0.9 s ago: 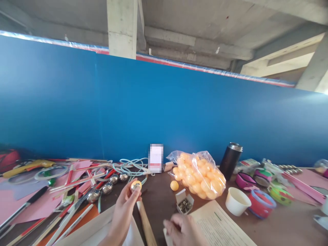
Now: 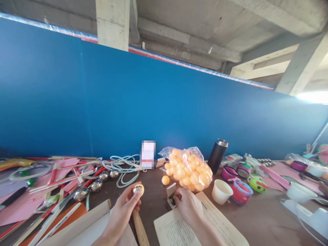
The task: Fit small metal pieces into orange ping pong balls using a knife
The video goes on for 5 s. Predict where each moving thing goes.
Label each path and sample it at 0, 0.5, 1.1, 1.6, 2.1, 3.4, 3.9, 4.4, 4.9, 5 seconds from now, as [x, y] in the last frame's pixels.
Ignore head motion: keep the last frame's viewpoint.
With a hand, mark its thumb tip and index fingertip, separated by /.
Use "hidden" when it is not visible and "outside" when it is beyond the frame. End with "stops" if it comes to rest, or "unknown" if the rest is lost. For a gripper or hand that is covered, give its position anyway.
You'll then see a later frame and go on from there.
orange ping pong ball studded with metal tacks: [139, 189] [139, 190] [142, 191] [148, 196] [151, 200] [153, 204] stops
small metal thumbtack: hidden hidden [165, 193] [157, 200] [160, 198] [156, 205] [156, 206] [156, 206] hidden hidden
left hand: [141, 190]/[141, 183] [142, 188]/[142, 183] [145, 191]/[144, 180] [150, 201]/[149, 185] [153, 204]/[154, 191] [155, 212]/[158, 195] stops
right hand: [178, 196]/[177, 199] [175, 199]/[173, 202] [167, 193]/[168, 195] [162, 198]/[160, 202] [162, 196]/[162, 201] [158, 203]/[158, 207] stops

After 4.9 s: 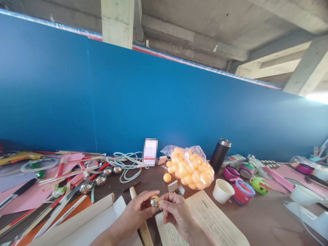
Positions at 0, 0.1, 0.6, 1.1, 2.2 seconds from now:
orange ping pong ball studded with metal tacks: [155, 202] [154, 201] [155, 202] [155, 203] [135, 181]
left hand: [158, 208]/[160, 193] [158, 208]/[161, 193] [158, 208]/[161, 195] [159, 210]/[162, 198] [138, 183]/[136, 173]
right hand: [160, 200]/[160, 204] [160, 200]/[159, 204] [160, 201]/[159, 203] [159, 202]/[160, 205] [162, 192]/[159, 191]

